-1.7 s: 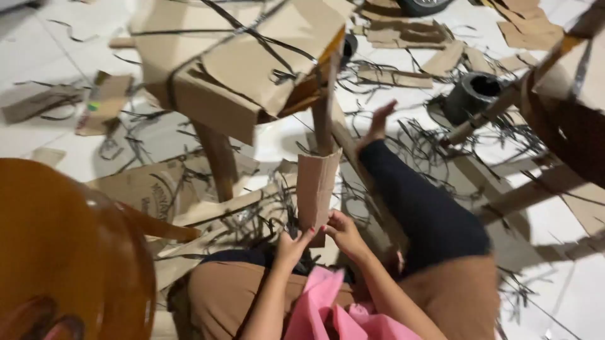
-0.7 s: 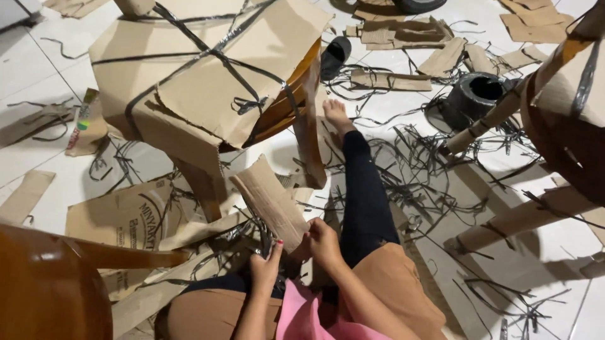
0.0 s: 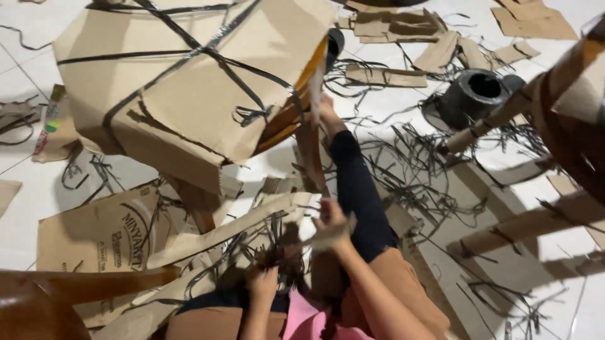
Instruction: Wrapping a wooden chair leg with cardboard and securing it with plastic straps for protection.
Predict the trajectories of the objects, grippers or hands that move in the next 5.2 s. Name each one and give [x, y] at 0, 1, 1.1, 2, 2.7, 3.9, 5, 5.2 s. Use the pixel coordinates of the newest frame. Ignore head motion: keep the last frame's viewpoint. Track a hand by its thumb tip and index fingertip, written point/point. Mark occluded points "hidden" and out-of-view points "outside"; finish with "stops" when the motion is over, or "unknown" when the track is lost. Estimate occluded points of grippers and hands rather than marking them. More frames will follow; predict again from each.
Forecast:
wooden chair with cardboard-covered seat: [194, 80] [199, 95] [199, 97] [219, 143] stops
small corrugated cardboard piece: [326, 236] [283, 270] [291, 271] [355, 258] [338, 235] [321, 218] stops
bunch of black plastic straps: [265, 257] [272, 226] [271, 230] [298, 254] [282, 253] [250, 254] [293, 255] [293, 255]
left hand: [279, 264]/[276, 276] [248, 286]/[244, 291] [237, 293]/[233, 297] [310, 248]/[304, 251] [267, 254]/[261, 253] [260, 247]/[269, 275] [266, 278]/[241, 248] [287, 252]/[265, 237]
right hand: [315, 216]/[321, 202] [300, 197]/[302, 179] [299, 203]/[300, 192] [339, 264]/[330, 238] [332, 248]/[335, 249] [291, 261]/[298, 249] [307, 245]/[311, 253] [325, 248]/[326, 246]

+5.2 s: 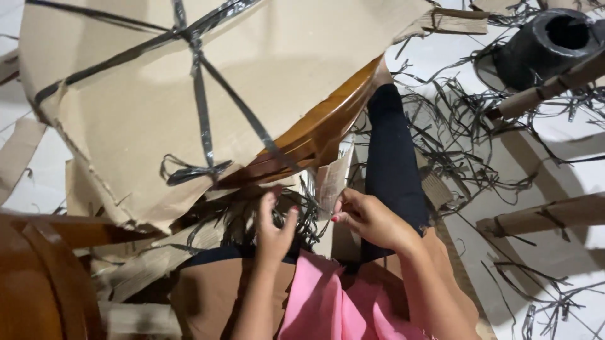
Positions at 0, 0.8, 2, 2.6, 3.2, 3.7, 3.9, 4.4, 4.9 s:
small corrugated cardboard piece: [333, 181] [327, 177] [329, 177] [330, 187] [343, 180] [336, 165] [330, 167] [327, 169] [325, 176]
black plastic strap: hidden hidden hidden hidden hidden [323, 171] [336, 172] [318, 195] [322, 188]
left hand: [295, 213]/[273, 195] [323, 186]/[308, 189] [324, 181]/[312, 163] [319, 187]/[304, 193] [337, 182]/[348, 182] [337, 175]/[344, 166] [344, 178]/[346, 175] [329, 186]/[333, 183] [323, 181]/[321, 177]
right hand: [335, 213]/[337, 212] [374, 148]/[378, 145] [318, 139]/[313, 136] [355, 165]/[350, 157] [364, 172]/[362, 170] [351, 176]/[365, 156] [347, 195]/[352, 180] [339, 190]/[337, 190] [341, 183]/[332, 190]

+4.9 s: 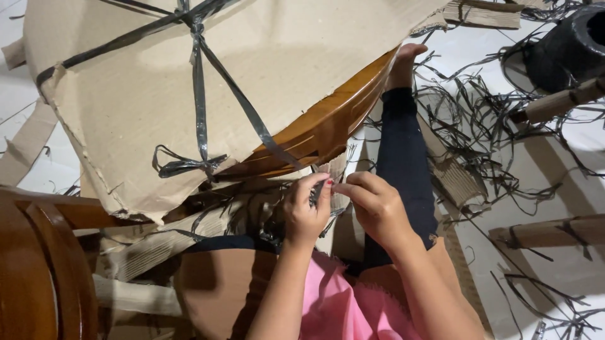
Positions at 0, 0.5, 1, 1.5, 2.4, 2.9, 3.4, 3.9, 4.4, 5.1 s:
left hand: [329, 180]/[327, 176] [310, 185]/[299, 179] [316, 190]/[320, 192] [296, 192]/[298, 196] [305, 184]/[302, 189] [303, 181]/[299, 188] [323, 182]/[322, 185] [321, 193]/[331, 189] [323, 187]/[330, 184] [317, 185]/[318, 185]
right hand: [348, 183]/[337, 190] [336, 190]/[331, 192] [339, 189]/[329, 188] [355, 167]/[345, 168] [345, 195]/[331, 194] [335, 194]/[332, 198] [331, 206]/[329, 209] [309, 214]/[300, 213] [336, 194]/[331, 189] [327, 190]/[328, 185]

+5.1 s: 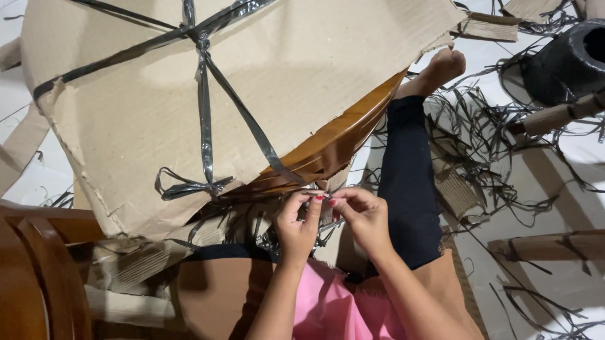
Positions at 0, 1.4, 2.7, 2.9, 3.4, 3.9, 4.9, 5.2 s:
black plastic strap: hidden hidden hidden hidden hidden hidden [294, 218] [312, 220]
left hand: [320, 196]/[321, 196] [325, 200]/[320, 200] [309, 202]/[308, 201] [290, 199]/[290, 199] [294, 228]/[299, 225] [302, 238]/[300, 223] [278, 220]/[280, 214] [310, 230]/[309, 208]
right hand: [330, 200]/[331, 195] [328, 204]/[324, 204] [349, 192]/[348, 186] [356, 223]/[353, 214] [317, 229]/[313, 220] [314, 229]/[314, 226] [313, 224]/[313, 222] [318, 231]/[318, 229]

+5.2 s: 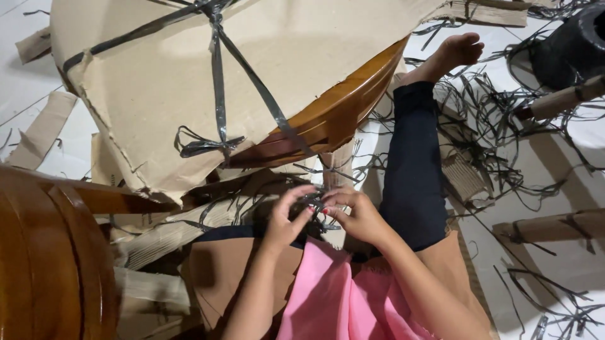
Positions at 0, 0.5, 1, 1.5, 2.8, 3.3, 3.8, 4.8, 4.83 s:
black plastic strap: [317, 198] [347, 183] [362, 164] [343, 165] [339, 194] [345, 194] [336, 191] stops
left hand: [314, 209]/[313, 188] [315, 197]/[318, 203] [304, 194]/[300, 192] [295, 171]/[297, 164] [333, 198]/[338, 194] [339, 193]/[348, 195] [333, 194]/[334, 190] stops
right hand: [322, 208]/[322, 207] [381, 171]/[381, 169] [387, 151]/[383, 145] [339, 153]/[334, 153] [346, 203]/[348, 206] [339, 209]/[338, 207] [339, 192]/[339, 194] stops

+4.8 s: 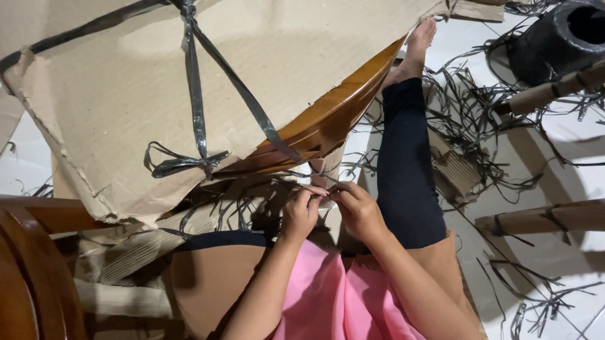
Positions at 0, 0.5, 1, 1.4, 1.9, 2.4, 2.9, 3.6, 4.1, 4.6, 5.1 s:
left hand: [324, 193]/[323, 194] [322, 192]/[321, 193] [321, 193]/[317, 189] [327, 196]/[328, 199] [315, 198]/[317, 206] [306, 190]/[302, 191] [318, 193]/[321, 196] [328, 195]/[325, 193] [330, 194]/[327, 193] [329, 196]/[324, 192] [325, 202]/[324, 196]
right hand: [331, 193]/[330, 199] [332, 196]/[326, 198] [332, 193]/[325, 196] [332, 198]/[327, 198] [328, 198]/[325, 197] [336, 185]/[338, 184] [335, 186]/[338, 183] [334, 199]/[333, 196] [334, 202]/[335, 208] [330, 195]/[330, 192] [326, 196]/[325, 188]

